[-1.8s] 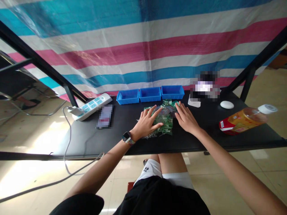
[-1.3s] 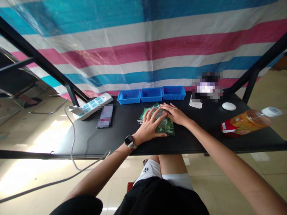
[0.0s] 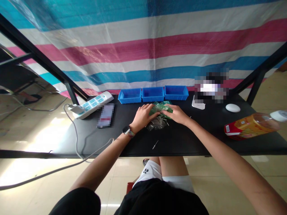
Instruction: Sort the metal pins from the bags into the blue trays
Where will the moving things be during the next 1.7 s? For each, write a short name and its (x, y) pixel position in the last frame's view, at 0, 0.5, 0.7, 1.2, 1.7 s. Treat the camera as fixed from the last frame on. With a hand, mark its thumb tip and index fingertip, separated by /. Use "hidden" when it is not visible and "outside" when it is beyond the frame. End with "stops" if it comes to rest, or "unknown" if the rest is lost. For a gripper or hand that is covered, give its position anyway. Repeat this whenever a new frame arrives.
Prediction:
left hand: (160, 114)/(156, 108) (158, 107)/(151, 104) (159, 113)/(153, 103) (161, 127)/(156, 110) (161, 142)/(162, 118)
right hand: (162, 112)/(160, 111) (165, 107)/(165, 103) (167, 108)/(169, 97) (165, 121)/(164, 106) (165, 113)/(164, 102)

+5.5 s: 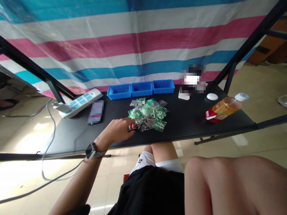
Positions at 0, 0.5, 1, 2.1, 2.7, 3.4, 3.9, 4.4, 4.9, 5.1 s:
thin metal pin: (136, 125) (135, 126) (139, 109) (145, 95) (147, 98) (147, 97) (153, 93) (153, 84) (140, 92) (143, 96)
small clear bag of pins: hidden hidden hidden hidden hidden hidden (136, 106) (136, 104) (139, 100) (141, 97)
left hand: (132, 130)/(134, 129) (130, 130)/(132, 130) (140, 111)/(139, 112) (144, 87)/(144, 98) (146, 93)/(145, 102) (145, 97)/(143, 100) (138, 98)/(138, 100) (132, 107)/(137, 103) (137, 98)/(138, 98) (142, 96)/(142, 96)

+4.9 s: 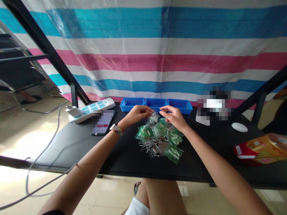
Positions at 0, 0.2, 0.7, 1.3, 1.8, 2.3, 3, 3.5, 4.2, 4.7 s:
small clear bag of pins: (153, 116) (157, 113) (159, 109) (154, 113) (131, 102) hidden hidden hidden hidden hidden
small green bag of pins: (154, 119) (154, 119) (154, 119) (154, 119) (154, 119) (156, 118) (158, 114) (157, 114) (181, 100) (184, 108)
left hand: (152, 114)/(153, 113) (159, 113)/(158, 113) (160, 113)/(154, 113) (154, 110)/(155, 109) (129, 97)/(129, 97) (153, 117)/(150, 118) (157, 116)/(153, 116) (153, 109)/(152, 117) (151, 121)/(155, 118) (148, 123)/(152, 117)
right hand: (160, 112)/(160, 110) (160, 114)/(162, 114) (161, 113)/(163, 113) (160, 115)/(157, 115) (156, 120)/(153, 121) unknown

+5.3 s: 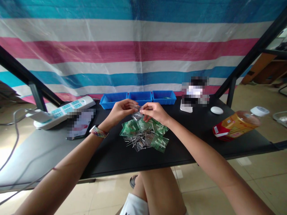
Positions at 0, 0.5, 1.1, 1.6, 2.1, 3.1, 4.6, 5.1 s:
small clear bag of pins: (138, 113) (141, 108) (118, 95) (120, 101) stops
small green bag of pins: hidden hidden (148, 118) (148, 118) (145, 110) (141, 108) (162, 98) (162, 98)
left hand: (138, 112)/(137, 106) (133, 102)/(134, 114) (118, 97)/(117, 96) (114, 98)/(113, 96) (140, 111)/(139, 112) (140, 109)/(139, 110) (137, 115)/(138, 113) (138, 117)/(136, 113)
right hand: (138, 113)/(141, 112) (143, 107)/(143, 108) (148, 113)/(146, 113) (148, 119)/(143, 117) (147, 110)/(148, 107) (146, 107)/(144, 104) unknown

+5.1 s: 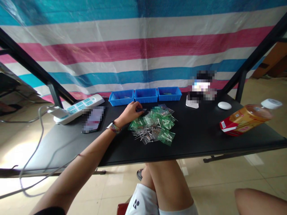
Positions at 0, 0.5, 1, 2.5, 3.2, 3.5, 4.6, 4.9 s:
small clear bag of pins: (143, 111) (140, 108) (146, 105) (143, 100) (125, 97) stops
small clear bag of pins: (170, 111) (170, 111) hidden hidden (164, 114) (166, 108) (146, 103) (145, 106)
left hand: (144, 112)/(142, 109) (142, 111)/(141, 105) (147, 108)/(143, 103) (141, 102)/(139, 101) (124, 95)/(121, 95) (125, 95)/(124, 95) (143, 99)/(145, 113) (148, 105)/(147, 109)

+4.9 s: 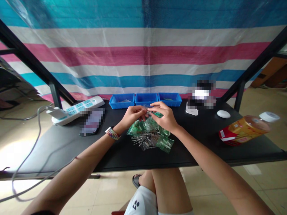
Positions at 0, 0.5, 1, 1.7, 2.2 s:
small clear bag of pins: (146, 111) (147, 110) (145, 106) (126, 101) (127, 101)
small green bag of pins: hidden hidden (154, 117) (155, 117) (156, 109)
left hand: (148, 110)/(147, 115) (147, 108)/(141, 120) (143, 105)/(143, 110) (124, 99)/(121, 92) (141, 105)/(143, 105)
right hand: (150, 113)/(147, 111) (150, 110)/(152, 111) (155, 111)/(150, 110) (156, 117)/(152, 116) (157, 107)/(158, 104)

